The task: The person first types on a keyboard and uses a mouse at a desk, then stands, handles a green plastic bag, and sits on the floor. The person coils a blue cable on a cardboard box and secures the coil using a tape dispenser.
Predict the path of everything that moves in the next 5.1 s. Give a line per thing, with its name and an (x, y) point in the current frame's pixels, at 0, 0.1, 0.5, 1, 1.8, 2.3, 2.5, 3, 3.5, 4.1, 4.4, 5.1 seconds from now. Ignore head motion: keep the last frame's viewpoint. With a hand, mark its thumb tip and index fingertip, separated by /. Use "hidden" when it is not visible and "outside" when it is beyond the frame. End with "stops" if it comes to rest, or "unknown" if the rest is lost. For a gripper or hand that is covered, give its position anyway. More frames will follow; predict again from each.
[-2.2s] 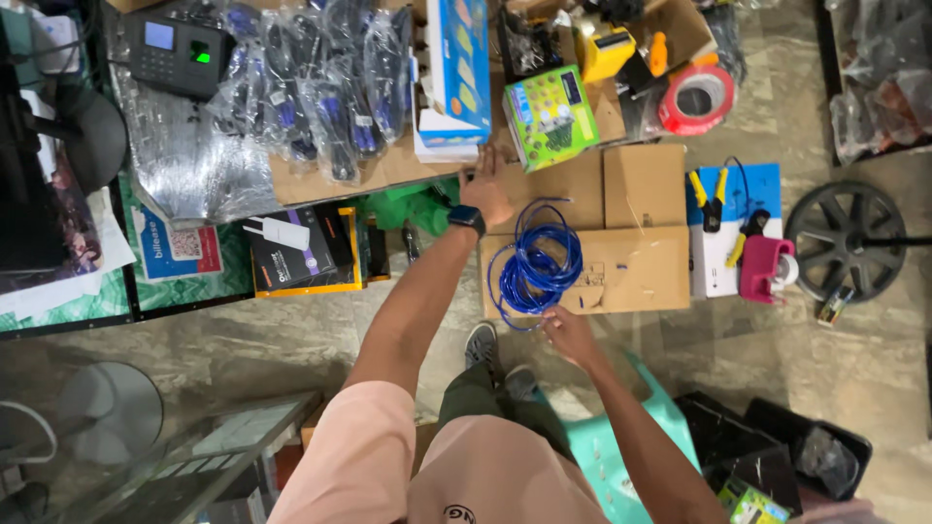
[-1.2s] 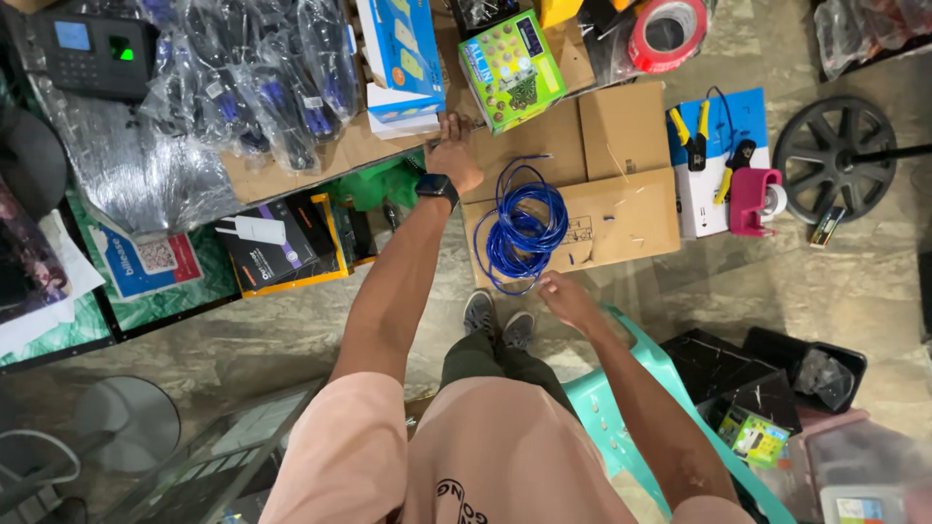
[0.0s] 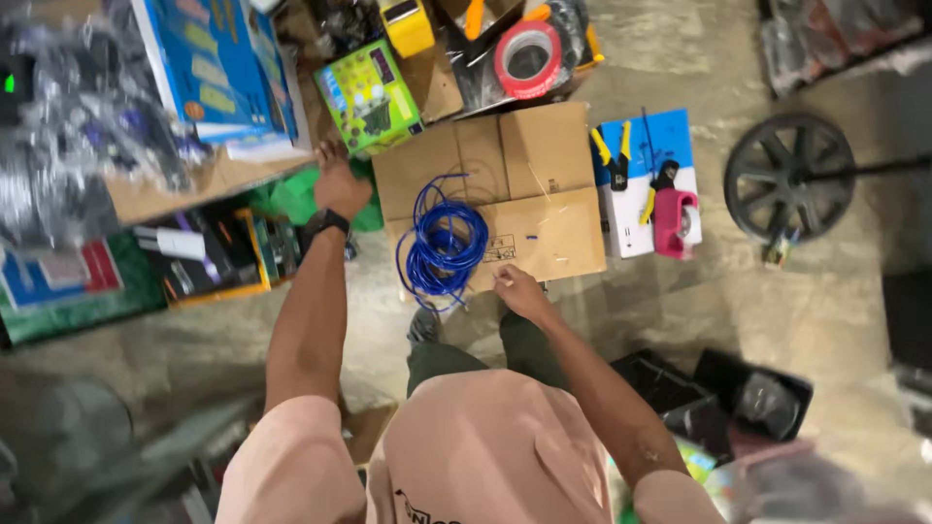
coil of blue cable: (453, 234) (453, 234) (453, 234) (453, 234) (462, 234) (511, 232) (518, 219) (526, 227) (514, 249) (542, 240) (537, 239) (568, 258)
left hand: (366, 171)/(339, 122) (373, 176)/(357, 166) (438, 248)/(430, 240) (403, 265)/(405, 261) (435, 249)/(433, 250) (495, 237)/(481, 237) (504, 224)/(498, 210) (518, 240)/(520, 241) (534, 284)/(524, 265) (547, 266)/(530, 238) (520, 242)/(513, 238) (541, 259)/(536, 251)
right hand: (491, 280)/(493, 271) (502, 278)/(502, 273) (505, 278)/(507, 274) (417, 264)/(417, 259) (447, 277)/(450, 250) (511, 219)/(515, 209) (514, 217)/(515, 208) (537, 208)/(520, 222) (522, 269)/(517, 259) (541, 269)/(531, 255) (545, 267)/(552, 249) (579, 239)/(580, 237)

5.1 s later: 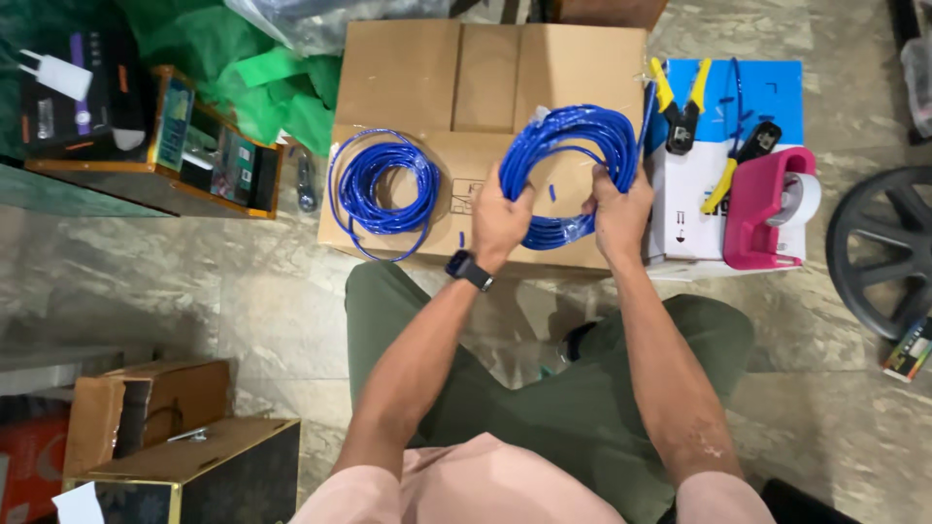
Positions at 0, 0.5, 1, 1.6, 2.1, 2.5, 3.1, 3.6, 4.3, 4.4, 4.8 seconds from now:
coil of blue cable: (387, 188) (387, 188) (393, 190) (498, 105) (551, 166) (571, 177) (540, 175) (556, 159) (539, 193) (534, 197) (493, 209)
left hand: (526, 182)/(521, 166) (476, 162)/(429, 126) (435, 218)/(425, 180) (515, 133)/(501, 110) (503, 167)/(506, 187) (525, 200)/(525, 166) (510, 138)/(517, 139) (513, 179)/(520, 174) (503, 184)/(496, 170) (498, 188)/(487, 176) (493, 178)/(485, 173)
right hand: (598, 169)/(601, 167) (598, 164)/(600, 169) (565, 202)/(621, 174) (556, 179)/(561, 165) (593, 188)/(564, 167) (598, 184)/(595, 176) (546, 211)/(547, 171) (612, 169)/(572, 171) (574, 202)/(581, 164) (556, 211)/(573, 164) (506, 254)/(525, 194)

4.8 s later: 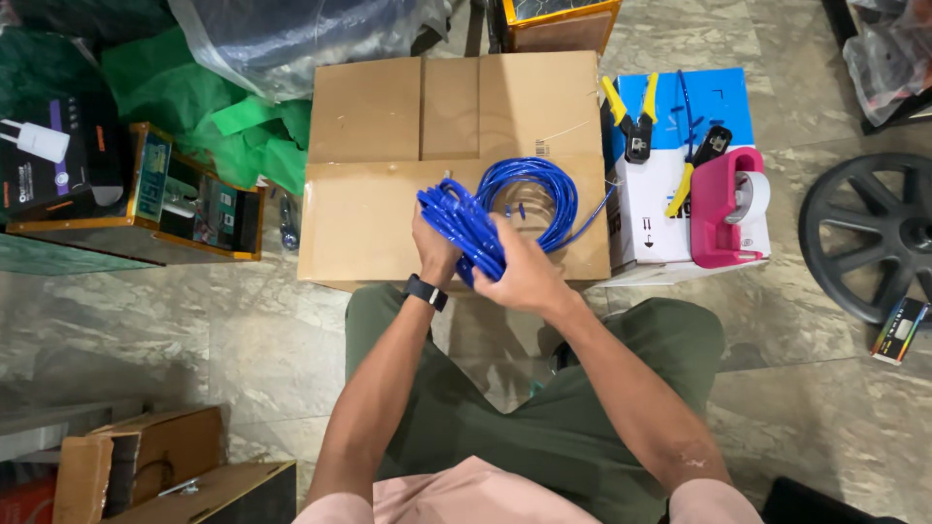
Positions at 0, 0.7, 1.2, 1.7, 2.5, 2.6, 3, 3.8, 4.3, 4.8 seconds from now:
coil of blue cable: (462, 230) (499, 218) (498, 211) (501, 201) (459, 176) (382, 169) stops
pink tape dispenser: (727, 207) (727, 207) (727, 207) (727, 207) (727, 207) (727, 207) (728, 202) (615, 192) (561, 186) (558, 192)
left hand: (459, 201)/(451, 197) (482, 206)/(484, 208) (476, 197)/(470, 194) (490, 196)/(445, 168) (535, 212)/(548, 190) (544, 216)/(548, 187) (557, 247)/(567, 231) (531, 253)/(525, 203) (506, 248)/(481, 191) (506, 249)/(481, 192)
right hand: (476, 272)/(488, 213) (519, 218)/(535, 182) (526, 208)/(538, 176) (603, 242)/(641, 214) (718, 243)/(765, 241) (707, 238)/(739, 240) (700, 235)/(737, 237) (609, 227)/(627, 227) (545, 230)/(568, 228) (557, 262)/(573, 216)

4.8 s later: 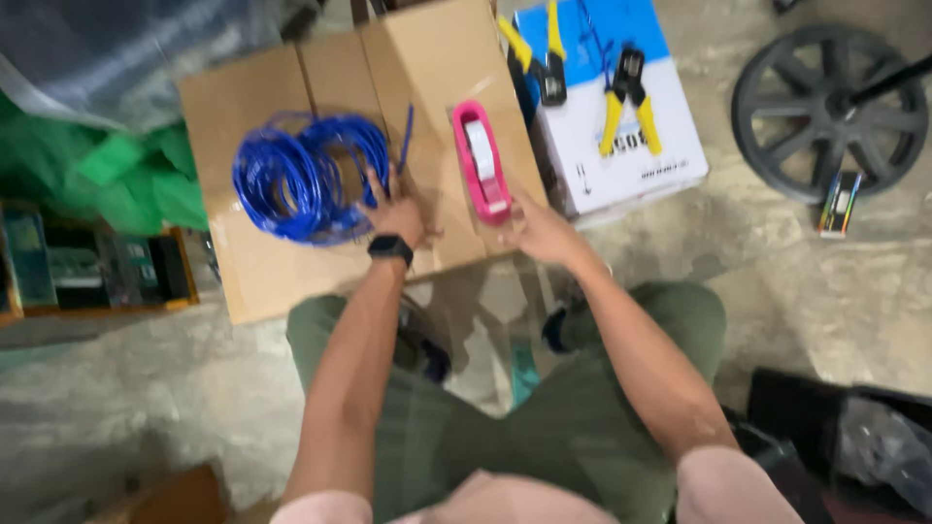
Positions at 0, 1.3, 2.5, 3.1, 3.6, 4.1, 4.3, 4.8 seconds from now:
short blue cable piece: (594, 35) (531, 60) (642, 207) (676, 212) (704, 209) (583, 49) (591, 11) (568, 31)
left hand: (445, 234)/(402, 180) (439, 238)/(413, 199) (494, 215)/(502, 211) (548, 259)/(546, 231) (554, 277)/(556, 274) (455, 222)/(461, 209) (477, 225)/(486, 210) (497, 228)/(509, 216)
right hand: (498, 238)/(503, 184) (542, 98)/(563, 95) (586, 247)/(594, 227) (572, 227)/(566, 239) (588, 266)/(587, 248) (673, 201)/(674, 192) (659, 195)/(658, 187) (640, 195)/(644, 188)

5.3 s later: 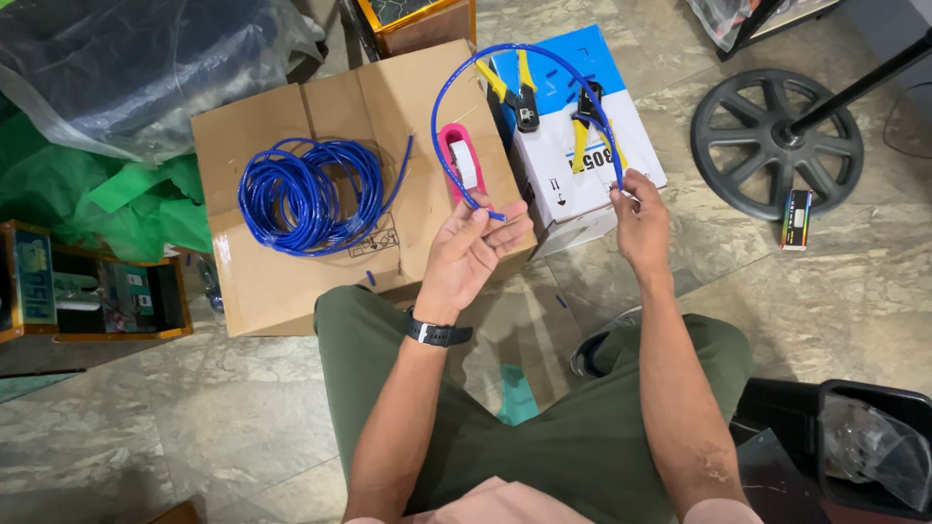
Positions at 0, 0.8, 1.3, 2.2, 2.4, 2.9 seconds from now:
coil of blue cable: (338, 189) (338, 189) (338, 189) (338, 189) (338, 189) (305, 154)
coil of blue cable: (284, 201) (284, 201) (284, 201) (322, 198) (327, 186) (283, 154)
short blue cable piece: (524, 47) (645, 191) (722, 85) (641, 85) (652, 152) (647, 179)
left hand: (478, 214)/(488, 203) (527, 248)/(528, 249) (432, 217)/(419, 200) (378, 216)/(340, 166) (381, 203)/(341, 152) (320, 163)/(311, 125)
right hand: (615, 191)/(621, 180) (545, 239)/(536, 231) (645, 181)/(640, 186) (671, 178)/(676, 173) (657, 178)/(682, 157) (548, 213)/(544, 206)

